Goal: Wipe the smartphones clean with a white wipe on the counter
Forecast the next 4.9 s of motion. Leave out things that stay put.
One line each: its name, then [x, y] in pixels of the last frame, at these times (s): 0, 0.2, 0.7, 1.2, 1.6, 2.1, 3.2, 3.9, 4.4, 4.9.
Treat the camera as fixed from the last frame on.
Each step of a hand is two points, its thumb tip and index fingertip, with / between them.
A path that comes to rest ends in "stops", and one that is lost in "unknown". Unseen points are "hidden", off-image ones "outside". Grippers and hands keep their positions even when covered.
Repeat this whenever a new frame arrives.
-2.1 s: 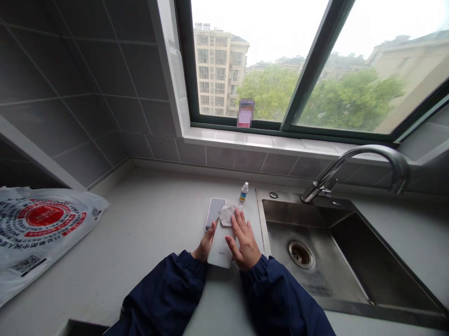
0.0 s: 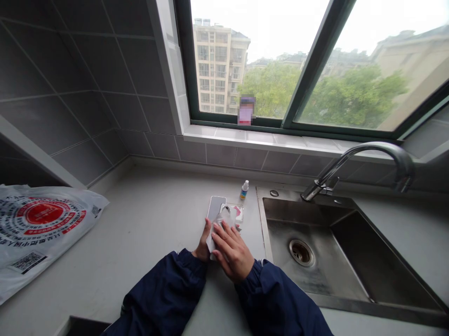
white smartphone: [222, 234] [215, 228] [215, 225] [219, 228] [212, 223] [220, 227] [224, 241] [224, 237] [225, 247] [224, 245]
white wipe: [222, 224] [213, 233] [219, 234] [222, 232] [219, 230] [219, 233] [228, 222] [225, 229] [231, 220] [229, 225]
left hand: [208, 218]/[232, 219] [201, 213]/[229, 215] [198, 210]/[228, 212] [207, 213]/[233, 219] [197, 211]/[222, 208] [204, 214]/[227, 212] [215, 217]/[234, 213] stops
right hand: [216, 252]/[212, 234] [212, 260]/[206, 241] [217, 253]/[211, 241] [211, 259]/[206, 245] [217, 250]/[213, 236] [215, 252]/[215, 229] [225, 238]/[230, 216] [215, 252]/[217, 226] [231, 232]/[236, 210] [223, 241]/[225, 217]

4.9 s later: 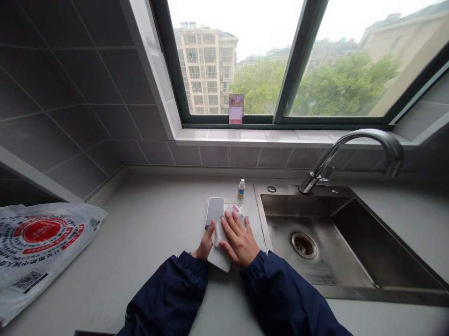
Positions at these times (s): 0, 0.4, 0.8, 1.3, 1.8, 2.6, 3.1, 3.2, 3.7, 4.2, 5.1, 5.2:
white wipe: [227, 225] [226, 225] [225, 226] [226, 225] [228, 223] [224, 228] [228, 222] [228, 221] [224, 228] [227, 224] [220, 240] [224, 230]
right hand: [223, 241]/[222, 218] [223, 240]/[225, 217] [224, 239]/[223, 218] [223, 240]/[224, 218] [228, 234]/[228, 214] [221, 244]/[220, 222] [228, 233]/[229, 213] [229, 232]/[231, 211] [220, 245]/[220, 222] [227, 235]/[227, 214] [216, 252]/[213, 230] [220, 245]/[218, 224]

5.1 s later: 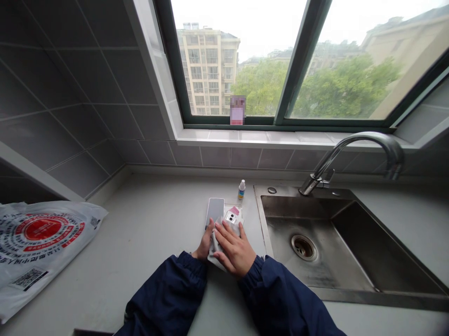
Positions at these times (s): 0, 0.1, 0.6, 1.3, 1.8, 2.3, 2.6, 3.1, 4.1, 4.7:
white smartphone: [225, 244] [225, 244] [224, 241] [222, 244] [210, 224] [217, 228] [219, 230] [224, 212] [215, 226] [222, 230]
white wipe: [220, 240] [224, 231] [221, 234] [225, 225] [211, 243] [213, 240] [213, 241] [227, 233] [243, 228] [220, 238]
right hand: [216, 253]/[213, 230] [220, 245]/[218, 224] [217, 251]/[215, 228] [225, 240]/[224, 219] [215, 257]/[207, 242] [215, 254]/[209, 246] [213, 257]/[207, 245] [235, 235]/[233, 220] [244, 215]/[236, 220] [216, 252]/[216, 226]

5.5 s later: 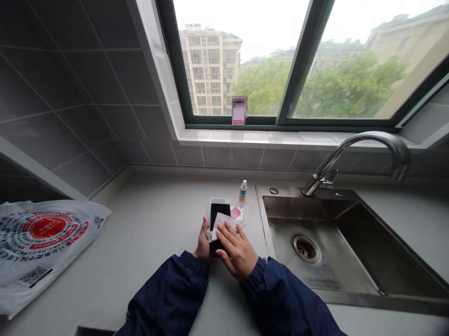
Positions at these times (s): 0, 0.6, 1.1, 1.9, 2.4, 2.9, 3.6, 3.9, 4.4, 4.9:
white smartphone: [220, 231] [224, 233] [220, 229] [223, 236] [222, 236] [225, 244] [222, 231] [225, 235] [222, 235] [220, 230]
white wipe: [222, 226] [223, 225] [220, 236] [231, 219] [230, 220] [230, 218] [222, 234] [227, 224] [230, 219] [221, 234]
left hand: [208, 217]/[229, 215] [211, 221]/[232, 222] [205, 216]/[232, 220] [211, 219]/[232, 217] [211, 218]/[232, 215] [217, 225]/[232, 217] [207, 217]/[234, 221] [209, 219]/[234, 219] [208, 217]/[230, 214] [204, 216]/[229, 214]
right hand: [221, 250]/[216, 230] [216, 256]/[214, 231] [217, 258]/[209, 252] [230, 237]/[224, 225] [228, 240]/[224, 224] [222, 244]/[223, 220] [219, 259]/[211, 250] [218, 251]/[215, 230] [227, 240]/[224, 222] [218, 257]/[211, 248]

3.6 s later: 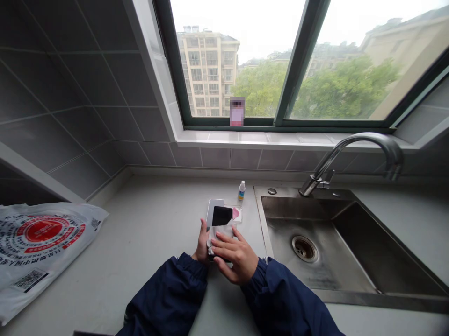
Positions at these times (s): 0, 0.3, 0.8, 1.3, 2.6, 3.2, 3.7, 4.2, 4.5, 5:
white smartphone: [220, 231] [223, 236] [221, 236] [218, 231] [225, 246] [225, 237] [225, 247] [218, 233] [214, 228] [222, 232]
white wipe: [220, 235] [225, 225] [229, 219] [220, 235] [229, 218] [225, 229] [229, 218] [224, 222] [221, 235] [220, 233]
left hand: [205, 218]/[232, 222] [208, 220]/[232, 220] [207, 218]/[228, 215] [203, 217]/[228, 215] [212, 224]/[233, 221] [209, 223]/[233, 227] [211, 225]/[232, 221] [201, 218]/[224, 214] [198, 217]/[222, 212] [207, 221]/[229, 218]
right hand: [218, 260]/[209, 251] [217, 252]/[214, 231] [225, 241]/[222, 223] [217, 258]/[210, 249] [222, 245]/[223, 220] [215, 256]/[210, 240] [226, 239]/[225, 218] [223, 244]/[218, 229] [219, 254]/[211, 249] [214, 260]/[208, 242]

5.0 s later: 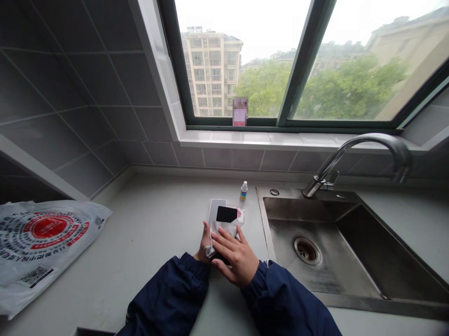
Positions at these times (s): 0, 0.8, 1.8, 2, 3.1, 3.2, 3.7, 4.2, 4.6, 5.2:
white smartphone: [224, 232] [220, 228] [214, 228] [216, 228] [225, 226] [229, 223] [236, 218] [236, 222] stops
white wipe: [222, 233] [225, 233] [223, 235] [225, 232] [240, 248] [243, 248] [247, 243] hidden hidden hidden
smartphone with pale lilac edges: [215, 209] [215, 209] [215, 209] [215, 209] [215, 209] [215, 209] [215, 209] [215, 219] stops
left hand: [209, 221]/[231, 219] [204, 217]/[224, 211] [199, 215]/[220, 211] [202, 216]/[222, 214] [214, 217]/[226, 217] [215, 218]/[224, 217] [213, 220]/[214, 218] [215, 222]/[211, 213] [214, 220]/[206, 212] [215, 220]/[204, 211]
right hand: [216, 261]/[210, 242] [222, 253]/[215, 244] [223, 252]/[218, 251] [229, 242]/[224, 239] [232, 230]/[235, 237] [236, 228]/[239, 234] [240, 223]/[245, 230] [243, 229]/[245, 218] stops

